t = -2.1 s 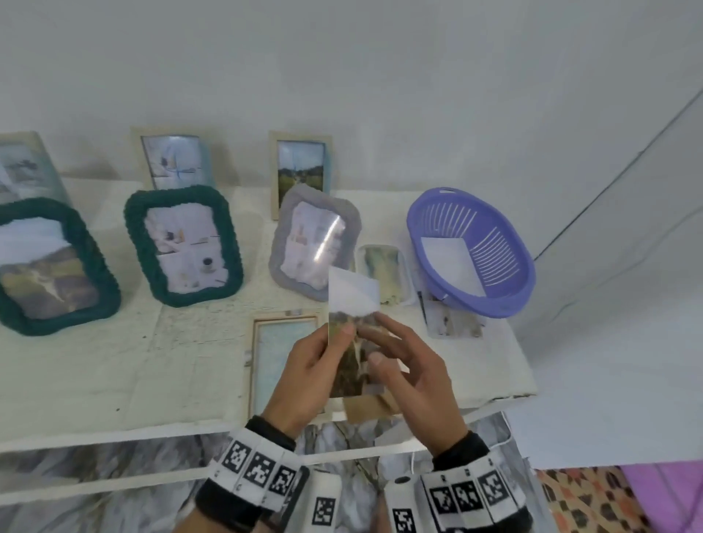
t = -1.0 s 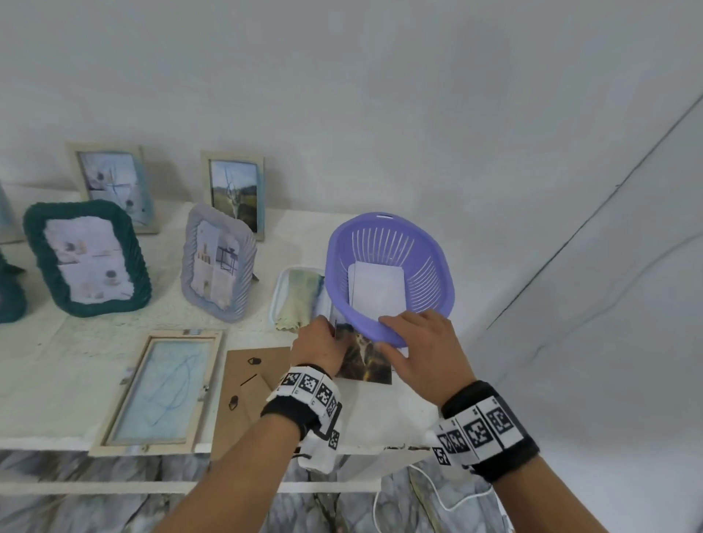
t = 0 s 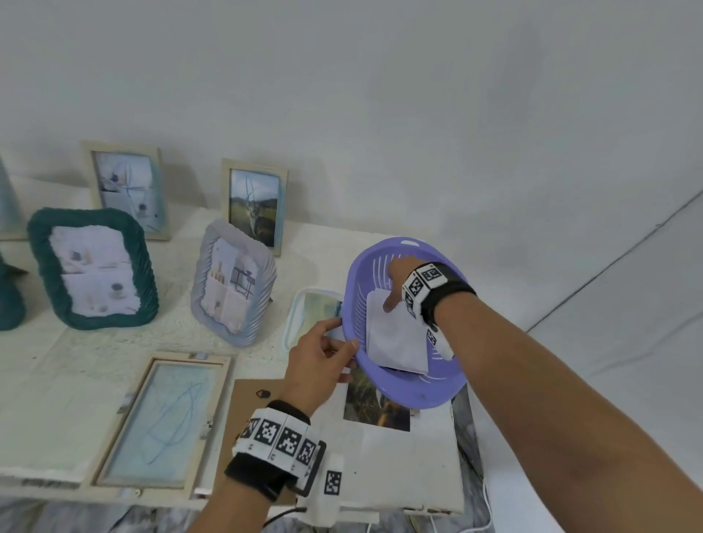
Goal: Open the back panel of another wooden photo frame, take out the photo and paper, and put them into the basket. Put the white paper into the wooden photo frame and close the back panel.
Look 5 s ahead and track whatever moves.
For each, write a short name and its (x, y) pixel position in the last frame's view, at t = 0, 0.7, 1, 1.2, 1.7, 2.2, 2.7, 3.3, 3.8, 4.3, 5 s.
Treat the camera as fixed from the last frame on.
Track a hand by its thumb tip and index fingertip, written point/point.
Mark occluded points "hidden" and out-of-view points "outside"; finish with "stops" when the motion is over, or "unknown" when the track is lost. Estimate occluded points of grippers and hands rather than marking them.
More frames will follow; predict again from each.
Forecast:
white-backed photo paper: (397, 331) (400, 311) (406, 287) (321, 319) (80, 399) (36, 444) (15, 451) outside outside hidden hidden
brown back panel with stand: (248, 423) (248, 423) (248, 423) (248, 423) (248, 423) (248, 423) (248, 423) (207, 450) (129, 431) (128, 426) (157, 420)
left hand: (354, 339)/(345, 318) (354, 335)/(343, 316) (341, 319)/(340, 298) (316, 301)/(317, 275) (144, 365)/(149, 357) (98, 414)/(127, 385) (108, 415)/(133, 388) (109, 416)/(134, 388) (108, 416)/(133, 387) (107, 414)/(133, 387) (113, 423)/(134, 386)
right hand: (389, 317)/(395, 288) (408, 270)/(396, 267) (431, 242)/(414, 235) (381, 256)/(367, 244) (218, 388)/(215, 375) (189, 418)/(204, 396) (180, 425)/(200, 399) (247, 443)/(280, 419) (162, 419)/(207, 402) (145, 424)/(180, 418) (205, 433)/(197, 422)

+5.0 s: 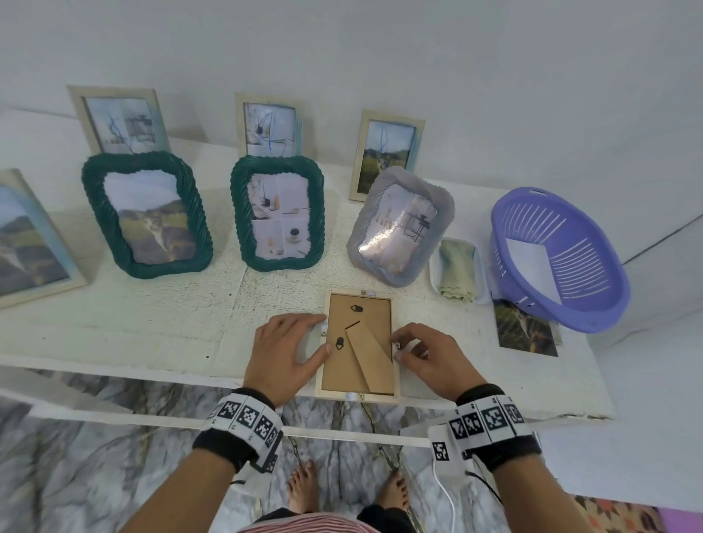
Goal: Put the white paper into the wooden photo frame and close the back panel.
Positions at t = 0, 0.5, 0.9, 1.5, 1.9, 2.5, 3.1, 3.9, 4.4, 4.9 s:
light wooden photo frame: (358, 345) (358, 345) (358, 345) (358, 345) (358, 345) (358, 345) (358, 345) (358, 345) (377, 333) (427, 341)
brown back panel with stand: (358, 344) (358, 344) (358, 344) (358, 344) (358, 344) (358, 344) (358, 344) (358, 344) (388, 334) hidden
left hand: (329, 345)/(326, 317) (329, 345)/(325, 316) (329, 345)/(325, 321) (328, 344)/(336, 332) (328, 343)/(336, 331) (329, 345)/(335, 332) (329, 345)/(334, 328) (330, 344)/(319, 319) (332, 318)/(362, 301) (371, 315)/(375, 297)
right hand: (398, 354)/(392, 345) (387, 344)/(397, 343) (387, 344)/(401, 346) (386, 344)/(398, 344) (382, 310)/(373, 287) (393, 320)/(362, 299) (343, 393)/(369, 321) (374, 362)/(367, 345) (388, 327)/(392, 303) (469, 334)/(458, 310)

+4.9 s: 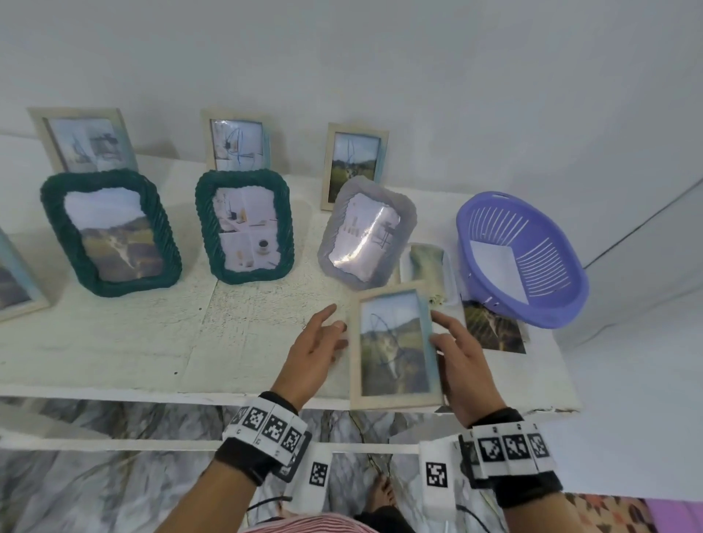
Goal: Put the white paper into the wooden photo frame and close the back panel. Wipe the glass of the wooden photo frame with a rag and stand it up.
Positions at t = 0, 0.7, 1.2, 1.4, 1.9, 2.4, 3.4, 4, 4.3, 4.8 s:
white-backed photo paper: (393, 344) (343, 338) (333, 339) (330, 340) (314, 346) (301, 359) (295, 351) (290, 332) (294, 333) (292, 328)
light wooden photo frame: (393, 345) (343, 339) (333, 340) (330, 340) (322, 343) (311, 350) (307, 344) (290, 337) stops
pale green rag: (427, 271) (419, 260) (423, 270) (416, 298) (350, 307) (316, 328) (311, 313) (298, 359) (317, 307) (294, 362)
left hand: (337, 322)/(342, 304) (302, 306)/(304, 284) (294, 307)/(293, 277) (293, 307)/(294, 277) (284, 306)/(281, 274) (280, 313)/(279, 280) (273, 303)/(271, 270) (249, 300)/(247, 269) (256, 292)/(255, 261) (254, 293)/(254, 263)
right hand: (433, 336)/(421, 313) (415, 266)/(426, 255) (427, 286)/(428, 267) (420, 317)/(422, 288) (346, 321)/(343, 303) (330, 357)/(309, 330) (320, 342)/(297, 319) (320, 381)/(293, 374) (327, 337)/(307, 326) (311, 384)/(287, 383)

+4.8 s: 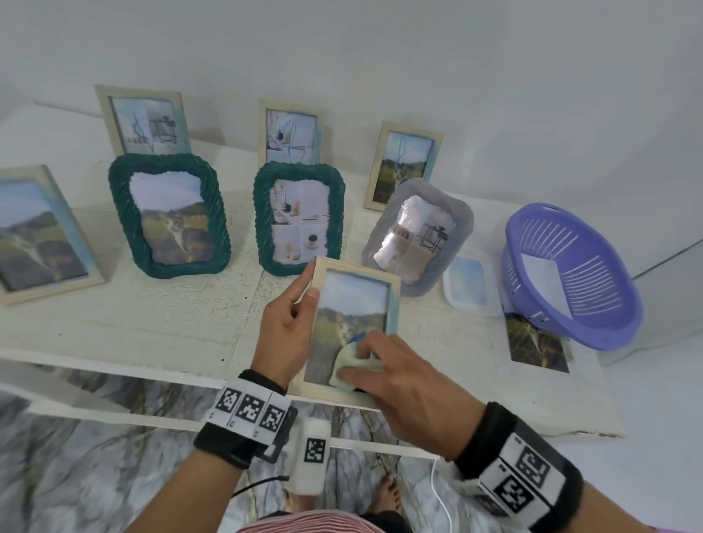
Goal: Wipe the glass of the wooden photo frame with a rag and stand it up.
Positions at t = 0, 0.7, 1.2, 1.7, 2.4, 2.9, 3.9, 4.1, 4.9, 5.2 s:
white-backed photo paper: (346, 326) (360, 342) (349, 330) (351, 343) (395, 325) (417, 320) hidden hidden (429, 322) (325, 239)
light wooden photo frame: (346, 332) (362, 339) (351, 329) (354, 346) (399, 326) (423, 321) (456, 317) (468, 321) (434, 324) (326, 238)
pale green rag: (354, 363) (371, 298) (372, 322) (374, 372) (474, 264) (473, 282) stops
left hand: (311, 289)/(313, 258) (328, 291)/(328, 259) (322, 284)/(322, 251) (319, 301)/(319, 267) (357, 287)/(357, 257) (378, 284)/(381, 257) (478, 305)/(456, 295) (498, 305)/(458, 281) (372, 238)/(410, 264) (244, 144)/(306, 197)
right hand: (369, 386)/(344, 382) (383, 317)/(364, 305) (391, 342)/(366, 329) (387, 383)/(363, 385) (478, 276)/(479, 265) (489, 298)/(467, 299) (492, 335)/(484, 321) (498, 326)/(475, 316) (490, 284)/(440, 293) (384, 205)/(346, 222)

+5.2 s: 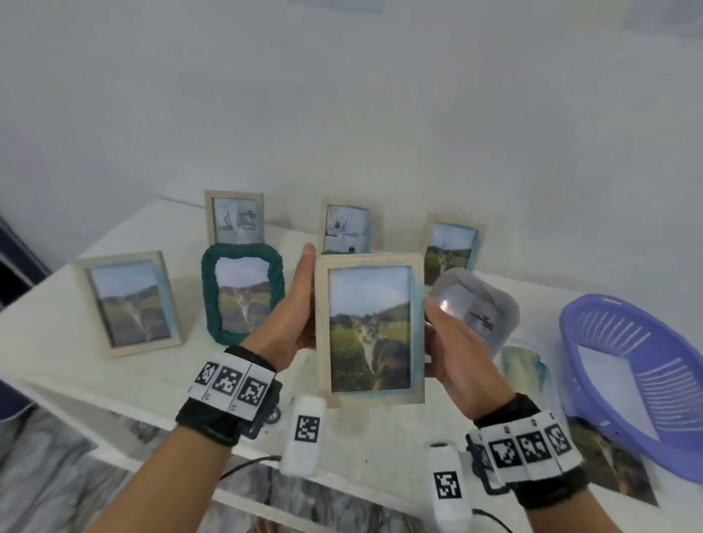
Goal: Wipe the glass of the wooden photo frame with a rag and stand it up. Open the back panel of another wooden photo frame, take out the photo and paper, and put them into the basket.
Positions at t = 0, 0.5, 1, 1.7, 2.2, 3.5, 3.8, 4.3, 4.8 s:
white-backed photo paper: (370, 329) (166, 158) (128, 193) (141, 230) stops
light wooden photo frame: (370, 329) (161, 156) (124, 191) (142, 232) stops
light wooden frame with furniture picture: (236, 220) (236, 220) (236, 220) (236, 220) (236, 220) (290, 217) (360, 329) (395, 419) (390, 415)
left hand: (310, 248)/(356, 288) (101, 83)/(161, 134) (88, 152)/(121, 174) (97, 190)/(120, 210) (183, 166)/(190, 167) (253, 145)/(265, 160) (327, 246)/(338, 260) (428, 446)/(402, 364) (376, 406)/(366, 364)
right hand: (426, 300)/(390, 314) (216, 136)/(209, 124) (141, 153)/(151, 149) (148, 191)/(157, 186) (232, 157)/(237, 165) (341, 184)/(313, 193) (413, 295)/(381, 294) (453, 388)/(412, 373) (422, 430)/(417, 426)

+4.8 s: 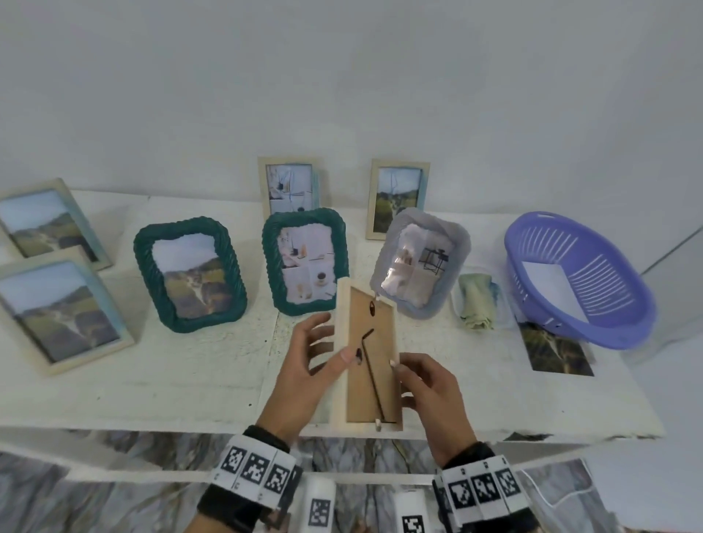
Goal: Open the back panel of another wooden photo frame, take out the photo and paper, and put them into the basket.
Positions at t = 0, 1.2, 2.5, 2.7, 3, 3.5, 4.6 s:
light wooden frame with furniture picture: (366, 357) (374, 381) stops
brown back panel with stand: (371, 358) (375, 380) stops
left hand: (352, 351)/(334, 317) (345, 373)/(334, 349) (348, 379)/(339, 361) (347, 378)/(338, 359) (345, 376)/(337, 357) stops
right hand: (398, 364)/(392, 362) (394, 384)/(398, 381) (396, 337)/(402, 322) (375, 333)/(387, 324) (373, 332)/(385, 324) (386, 322)/(389, 320) (372, 439)/(376, 435)

